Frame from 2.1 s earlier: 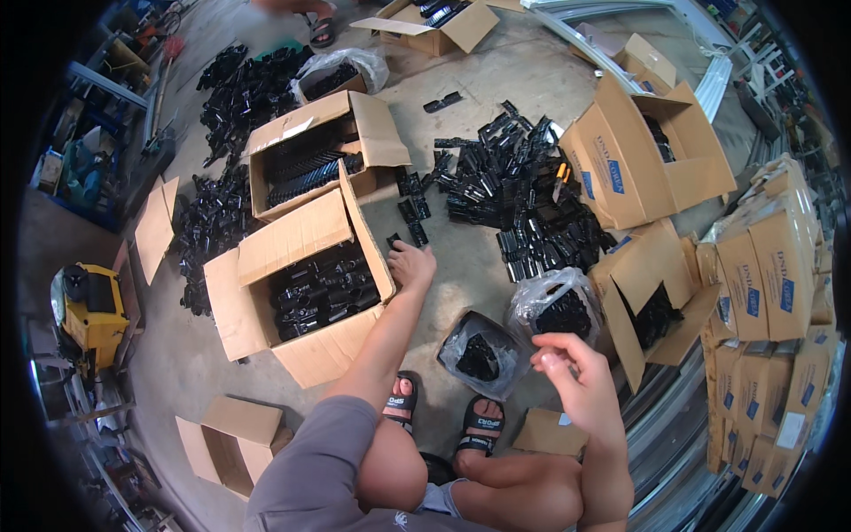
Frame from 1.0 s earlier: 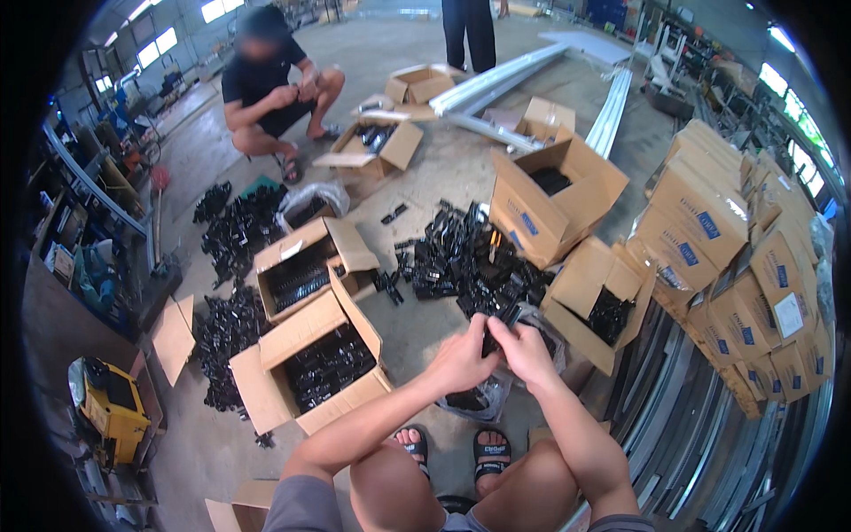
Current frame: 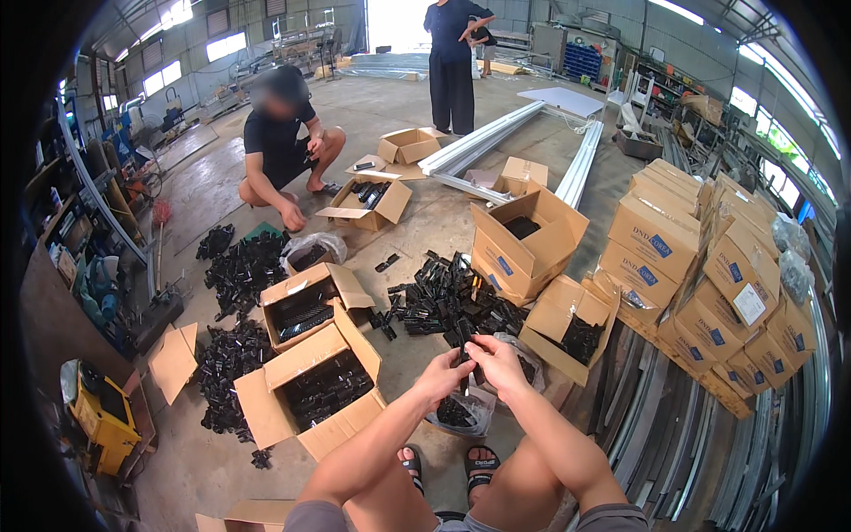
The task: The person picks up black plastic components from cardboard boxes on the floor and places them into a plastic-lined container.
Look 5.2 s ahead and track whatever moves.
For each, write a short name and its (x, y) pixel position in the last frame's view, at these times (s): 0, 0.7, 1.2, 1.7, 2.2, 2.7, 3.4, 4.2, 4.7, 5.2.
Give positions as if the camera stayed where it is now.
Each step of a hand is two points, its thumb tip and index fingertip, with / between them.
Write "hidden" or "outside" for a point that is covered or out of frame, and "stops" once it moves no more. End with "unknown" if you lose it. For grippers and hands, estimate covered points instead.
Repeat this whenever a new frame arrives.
black pipe joint clamp: (469, 356) (474, 353) (481, 353) (477, 355) (468, 367) (460, 371) (444, 369) (453, 365) (458, 374) (454, 377)
left hand: (475, 359)/(474, 350) (477, 357)/(472, 343) (479, 375)/(473, 351) (484, 381)/(470, 348) (468, 397)/(468, 345) (462, 396)/(465, 346) (438, 397)/(447, 349) (435, 393)/(450, 344) (441, 398)/(456, 355) (442, 397)/(452, 360)
right hand: (469, 343)/(470, 337) (480, 347)/(478, 340) (480, 351)/(481, 342) (476, 355)/(478, 340) (483, 350)/(480, 339) (512, 332)/(506, 329) (505, 390)/(511, 383) (508, 383)/(509, 380) (479, 371)/(477, 364) (477, 377)/(474, 370)

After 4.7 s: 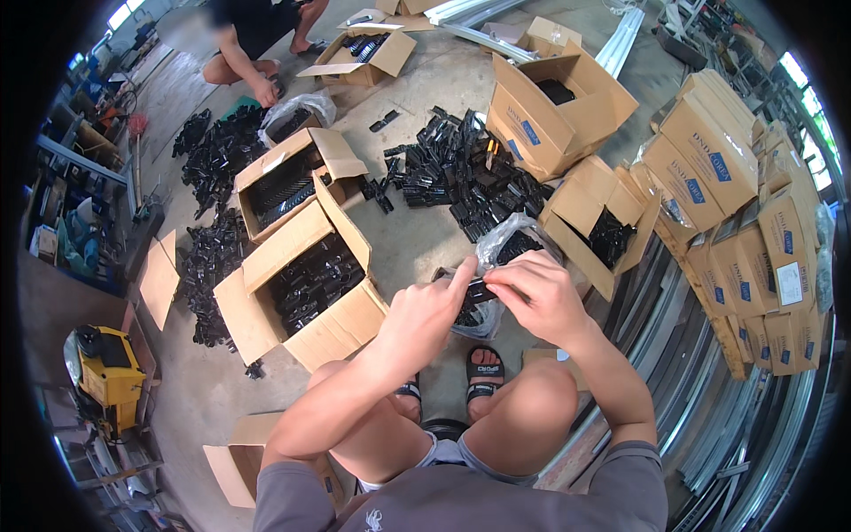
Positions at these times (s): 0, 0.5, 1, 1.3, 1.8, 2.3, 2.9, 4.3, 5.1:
black pipe joint clamp: (471, 289) (469, 294) (472, 279) (475, 267) (484, 273) (485, 271) (492, 269) (447, 249) (453, 237)
left hand: (445, 313)/(468, 258) (446, 316)/(464, 269) (466, 315)/(468, 262) (468, 306)/(468, 255) (480, 306)/(481, 262) (482, 301)/(483, 255) (489, 301)/(487, 250) (443, 268)/(439, 230) (452, 259)/(443, 216)
right hand: (499, 286)/(499, 277) (496, 297)/(493, 287) (520, 253)/(520, 230) (510, 248)/(506, 232) (517, 248)/(509, 234) (511, 244)/(505, 233) (516, 240)/(513, 227) (467, 309)/(465, 305) (511, 229)/(507, 222)

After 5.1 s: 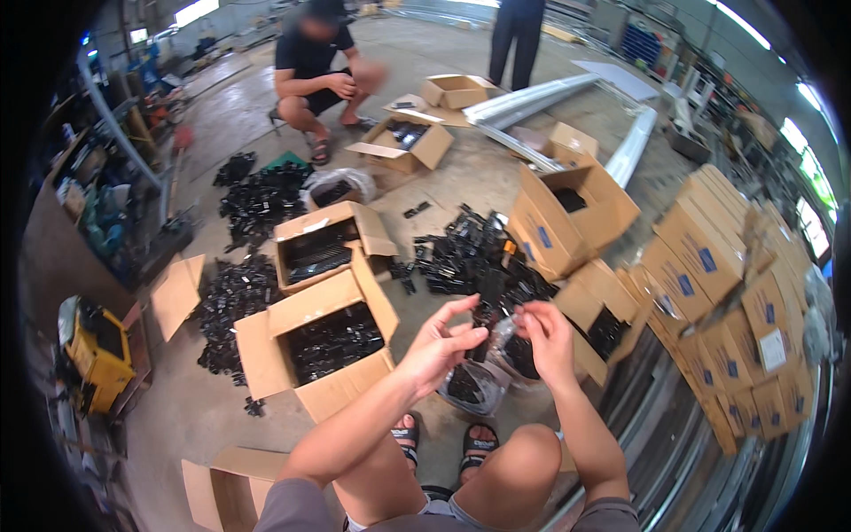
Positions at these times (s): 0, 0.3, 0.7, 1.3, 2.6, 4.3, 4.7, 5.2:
black pipe joint clamp: (484, 317) (509, 315) (504, 319) (503, 321) (499, 320) (503, 325) (509, 339) (510, 328)
left hand: (482, 333)/(477, 299) (507, 339)/(501, 298) (502, 344)/(495, 299) (503, 346)/(494, 301) (487, 341)/(481, 298) (496, 344)/(488, 307) (503, 362)/(505, 319) (484, 333)/(488, 305)
right hand: (528, 317)/(525, 311) (531, 304)/(532, 300) (526, 306)/(531, 303) (524, 316)/(528, 305) (523, 318)/(527, 306) (522, 320)/(521, 329) (563, 311)/(542, 329) (522, 337)/(527, 324)

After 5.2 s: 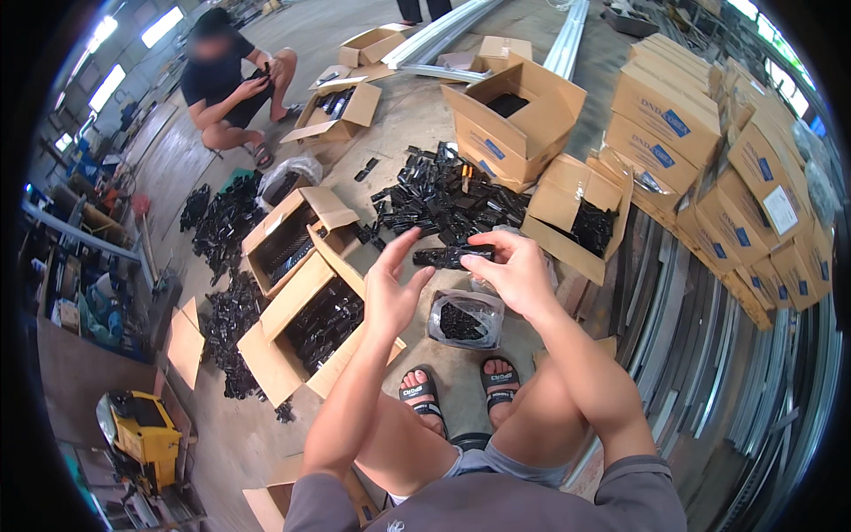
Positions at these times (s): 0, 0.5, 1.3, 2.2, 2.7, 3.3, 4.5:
black pipe joint clamp: (452, 257) (401, 252) (447, 269) (451, 277) (439, 281) (405, 291) (437, 294)
left hand: (429, 271)/(424, 241) (410, 255)/(417, 249) (448, 293)/(438, 269) (452, 303)/(446, 268) (436, 307)/(436, 262) (399, 312)/(403, 278) (433, 321)/(435, 288)
right hand: (467, 261)/(471, 246) (424, 298)/(416, 274) (453, 263)/(451, 242) (457, 258)/(455, 249) (458, 264)/(453, 250) (477, 306)/(482, 306) (501, 264)/(501, 257)

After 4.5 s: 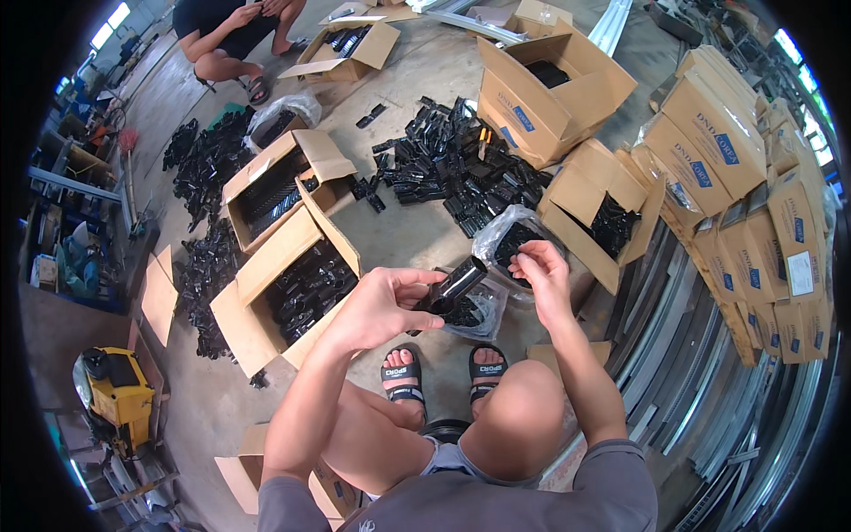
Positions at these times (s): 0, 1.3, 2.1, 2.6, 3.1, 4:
black pipe joint clamp: (448, 291) (460, 320) (457, 310) (405, 291) (410, 283) (430, 269)
left hand: (441, 325)/(446, 282) (436, 334)/(460, 303) (437, 326)/(451, 291) (411, 318)/(404, 274) (409, 311)/(399, 260) (431, 297)/(414, 245)
right hand: (520, 257)/(520, 248) (483, 319)/(480, 314) (489, 302)/(483, 293) (464, 307)/(463, 307) (456, 316)/(456, 313) (483, 270)/(482, 263)

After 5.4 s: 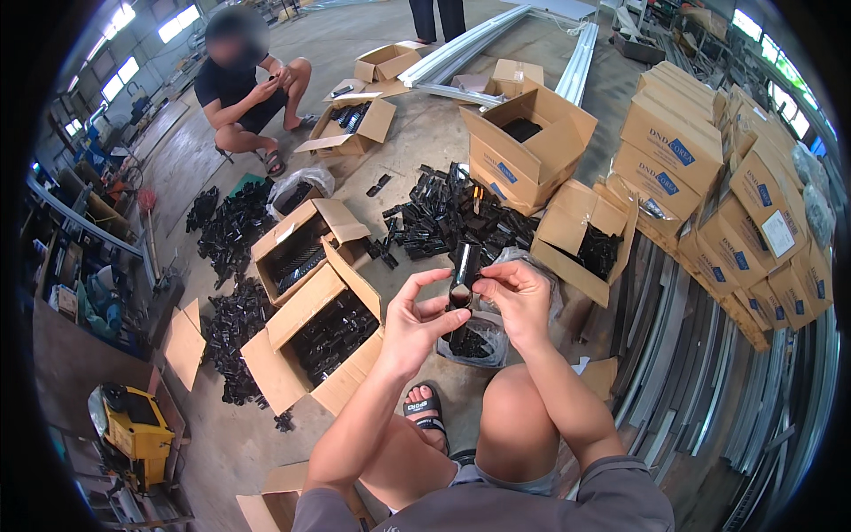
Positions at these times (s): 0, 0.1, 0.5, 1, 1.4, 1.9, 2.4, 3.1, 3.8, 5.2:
black pipe joint clamp: (461, 286) (462, 286) (459, 284) (462, 289) (463, 289) (461, 292) (441, 241) (319, 360) (332, 350) hidden
left hand: (465, 315)/(449, 273) (465, 315)/(449, 274) (464, 314)/(447, 271) (465, 316)/(449, 274) (466, 316)/(450, 274) (471, 323)/(457, 279) (439, 279)/(421, 240) (318, 373)/(317, 355) (342, 352)/(336, 338) (382, 305)/(402, 266)
right hand: (478, 282)/(483, 271) (478, 282)/(482, 273) (481, 283)/(480, 269) (481, 275)/(480, 275) (486, 281)/(487, 271) (492, 279)/(492, 287) (560, 270)/(542, 287) (525, 344)/(517, 353) (527, 345)/(519, 351) (526, 352)/(519, 347)

